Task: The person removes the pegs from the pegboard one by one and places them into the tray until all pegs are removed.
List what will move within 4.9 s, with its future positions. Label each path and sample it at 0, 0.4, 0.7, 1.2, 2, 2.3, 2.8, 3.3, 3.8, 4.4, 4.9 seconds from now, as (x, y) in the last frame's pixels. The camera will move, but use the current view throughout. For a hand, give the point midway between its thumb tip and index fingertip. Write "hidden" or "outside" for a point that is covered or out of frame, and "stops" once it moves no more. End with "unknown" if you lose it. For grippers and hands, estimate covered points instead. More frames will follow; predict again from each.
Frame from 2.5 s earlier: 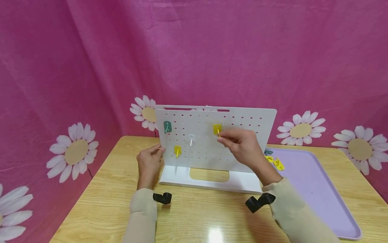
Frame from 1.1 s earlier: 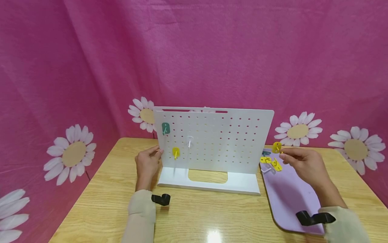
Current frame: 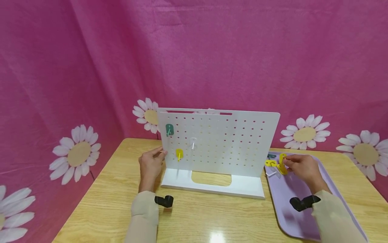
white peg hook: (193, 143) (193, 143) (193, 143) (193, 143) (193, 143) (193, 143) (193, 143) (194, 143) (194, 142) (193, 141) (202, 142)
right hand: (282, 158) (282, 156) (285, 155) (283, 154) (244, 153) (222, 150) (206, 149) (194, 149) (193, 149) (193, 149) (205, 151)

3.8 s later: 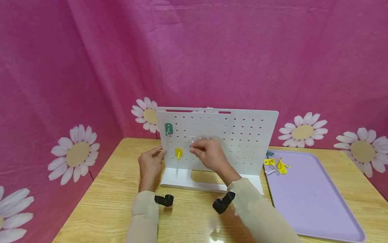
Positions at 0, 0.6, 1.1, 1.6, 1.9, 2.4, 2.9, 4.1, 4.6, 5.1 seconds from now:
white peg hook: (193, 141) (193, 140) (202, 141) (229, 145) (245, 146) (268, 150) (280, 155) (278, 165) (279, 170) (279, 170)
right hand: (192, 148) (192, 148) (204, 150) (231, 153) (246, 155) (268, 158) (278, 159) (276, 165) (275, 159) (259, 156)

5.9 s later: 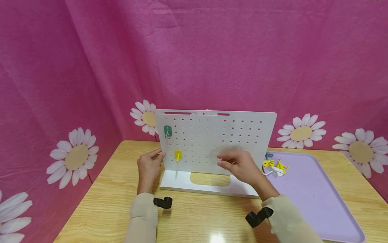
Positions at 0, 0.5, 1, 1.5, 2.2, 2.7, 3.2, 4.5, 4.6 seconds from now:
yellow peg hook: (178, 155) (178, 155) (178, 155) (178, 155) (178, 154) (182, 150) (204, 153) (268, 157) (274, 157)
right hand: (219, 159) (200, 160) (186, 160) (178, 161) (179, 161) (184, 159) (206, 160) (270, 165) (276, 164)

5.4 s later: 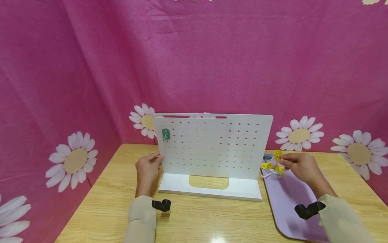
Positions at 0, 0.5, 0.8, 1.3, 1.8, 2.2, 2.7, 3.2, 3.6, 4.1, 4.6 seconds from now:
yellow peg hook: (278, 155) (274, 160) (275, 165) stops
right hand: (278, 158) (275, 159) (277, 159) (278, 152) (265, 151) (245, 149) (215, 147) (191, 144) (176, 142) (166, 141) (165, 141)

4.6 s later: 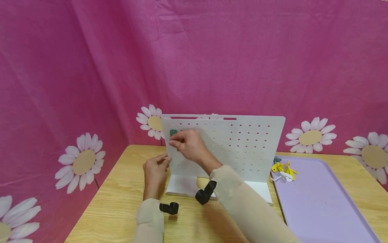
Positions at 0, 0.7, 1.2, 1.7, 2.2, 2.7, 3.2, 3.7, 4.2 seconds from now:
green peg hook: (173, 134) (184, 133) (212, 140) (244, 149) (275, 154) (292, 156) (297, 158) (294, 163) (289, 163)
right hand: (173, 142) (186, 142) (214, 149) (245, 157) (275, 160) (292, 160) (295, 160) (293, 163) (291, 160)

